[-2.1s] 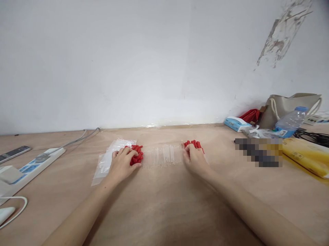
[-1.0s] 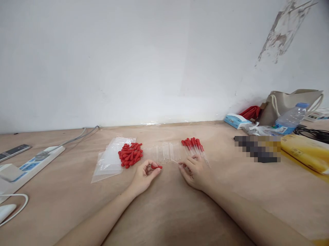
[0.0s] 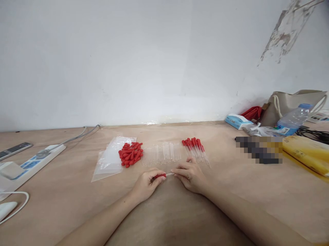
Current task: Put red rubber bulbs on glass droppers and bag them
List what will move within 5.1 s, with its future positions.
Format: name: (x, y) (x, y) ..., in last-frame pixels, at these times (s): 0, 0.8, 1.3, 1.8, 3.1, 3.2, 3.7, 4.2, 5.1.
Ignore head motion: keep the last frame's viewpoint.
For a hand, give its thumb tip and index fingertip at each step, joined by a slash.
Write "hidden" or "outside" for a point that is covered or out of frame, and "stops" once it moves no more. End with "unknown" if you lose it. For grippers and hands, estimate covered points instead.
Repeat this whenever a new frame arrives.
red rubber bulb: hidden hidden hidden hidden hidden hidden (158, 166) (159, 169) (161, 178)
glass dropper tube: hidden hidden hidden hidden (177, 161) (177, 161) (177, 160) (170, 168) (171, 176)
left hand: (164, 177)/(167, 176) (163, 174)/(166, 169) (162, 177)/(165, 174) (162, 176)/(165, 177) (137, 153)/(138, 152) (136, 153)/(137, 152) (159, 168)/(158, 167) (162, 172)/(162, 166) (166, 179)/(167, 183)
right hand: (177, 173)/(171, 173) (173, 172)/(172, 175) (187, 146)/(191, 153) (181, 148)/(184, 153) (181, 164)/(184, 168) (181, 165)/(184, 169) (180, 164)/(178, 165) (176, 172)/(173, 170) (177, 175)/(172, 177)

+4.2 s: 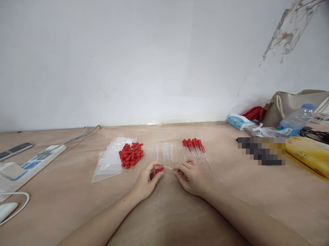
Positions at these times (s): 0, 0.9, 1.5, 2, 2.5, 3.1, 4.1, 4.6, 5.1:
red rubber bulb: (159, 170) (162, 179) (173, 154) (191, 143) hidden hidden hidden hidden hidden
glass dropper tube: (171, 169) (171, 177) (180, 160) hidden hidden hidden hidden hidden hidden
glass dropper tube: hidden hidden hidden hidden hidden (180, 158) (175, 167) (171, 173) (171, 174)
left hand: (162, 173)/(162, 167) (167, 181)/(168, 184) (160, 175)/(163, 166) (161, 175)/(164, 174) (161, 175)/(164, 175) (132, 152)/(132, 150) (163, 174)/(164, 171) (164, 175)/(166, 174) (165, 178)/(165, 180)
right hand: (177, 173)/(173, 171) (178, 176)/(173, 178) (185, 162)/(185, 165) (190, 147)/(194, 152) (185, 151)/(185, 153) (186, 163)/(182, 160) (183, 169)/(180, 170) (179, 173)/(175, 174) (178, 173)/(174, 175)

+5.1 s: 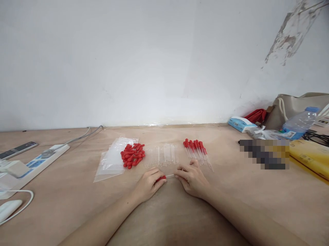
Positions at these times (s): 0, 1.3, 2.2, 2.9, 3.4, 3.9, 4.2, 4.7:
red rubber bulb: (162, 178) (183, 145) hidden hidden hidden hidden hidden hidden
red rubber bulb: hidden hidden hidden hidden (161, 169) (162, 173) (164, 178) (164, 181)
glass dropper tube: hidden hidden (178, 148) (180, 160) (174, 168) (172, 172) (173, 175) (173, 179)
left hand: (166, 179)/(166, 181) (162, 176)/(165, 176) (140, 156)/(140, 156) (142, 154)/(144, 151) (163, 172)/(158, 173) (164, 175)/(168, 173) (166, 178)/(169, 180) (167, 182)/(169, 184)
right hand: (180, 174)/(175, 176) (186, 150)/(188, 154) (180, 149)/(182, 154) (186, 164)/(181, 162) (181, 171)/(176, 170) (180, 173)/(174, 173) (184, 173)/(174, 175) (179, 178)/(176, 180)

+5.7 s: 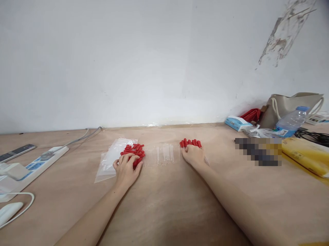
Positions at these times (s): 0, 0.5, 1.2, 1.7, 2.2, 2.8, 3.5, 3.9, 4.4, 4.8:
red rubber bulb: hidden hidden hidden hidden hidden (164, 169) (162, 170) (159, 173) (162, 178) (163, 180)
glass dropper tube: hidden hidden (183, 160) (176, 165) (175, 165) (175, 168) (174, 169) (172, 174) (172, 177) (173, 178)
left hand: (140, 161)/(139, 159) (140, 159)/(139, 156) (139, 157)/(139, 158) (146, 160)/(150, 158) (138, 156)/(138, 155) (166, 174)/(161, 172) (164, 173)/(164, 166) (166, 176)/(165, 171) (168, 180)/(168, 176) (170, 183)/(168, 180)
right hand: (185, 148)/(187, 154) (181, 151)/(182, 155) (187, 161)/(186, 163) (183, 168)/(178, 168) (183, 168)/(179, 169) (183, 171)/(179, 171) (181, 174)/(177, 174) (180, 177)/(176, 177) stops

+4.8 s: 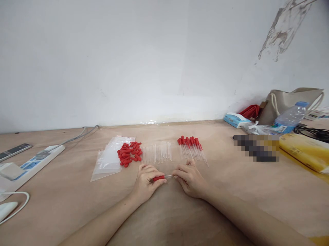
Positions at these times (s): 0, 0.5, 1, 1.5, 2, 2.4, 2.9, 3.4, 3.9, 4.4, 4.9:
red rubber bulb: hidden hidden hidden hidden hidden (156, 173) (158, 170) (158, 170) (160, 175) (160, 177) (178, 147)
glass dropper tube: hidden hidden hidden hidden hidden (172, 150) (172, 166) (170, 170) (170, 175) (169, 176) (183, 155)
left hand: (167, 181)/(165, 178) (164, 177)/(165, 173) (137, 158)/(136, 154) (140, 159)/(139, 157) (134, 156)/(135, 154) (151, 175)/(156, 174) (159, 172)/(161, 172) (159, 171)/(161, 171) (163, 175)/(164, 178) (164, 178)/(164, 180) (149, 166)/(150, 161)
right hand: (177, 176)/(172, 177) (173, 177)/(172, 179) (185, 147)/(186, 153) (176, 149)/(178, 153) (171, 149)/(173, 153) (174, 147)/(174, 151) (178, 170)/(172, 168) (175, 174)/(170, 172) (176, 175)/(169, 174) (172, 176)/(169, 178) (186, 157)/(185, 161)

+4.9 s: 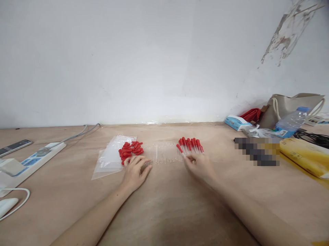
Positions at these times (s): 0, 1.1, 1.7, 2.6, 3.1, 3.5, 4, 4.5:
red rubber bulb: hidden hidden hidden (161, 171) (162, 171) (163, 178) stops
glass dropper tube: hidden hidden (178, 149) (172, 170) (172, 173) (172, 176) (171, 176) (169, 179)
left hand: (151, 166)/(152, 161) (139, 159)/(136, 154) (138, 157)/(139, 155) (163, 174)/(166, 171) (163, 174)/(167, 171) (165, 178)/(168, 181) (166, 179)/(166, 181) (167, 181)/(168, 182)
right hand: (188, 158)/(186, 162) (181, 151)/(182, 154) (181, 149)/(182, 155) (176, 174)/(173, 171) (177, 175)/(173, 174) (178, 176)/(172, 175) (177, 176)/(175, 180) (172, 178)/(171, 183)

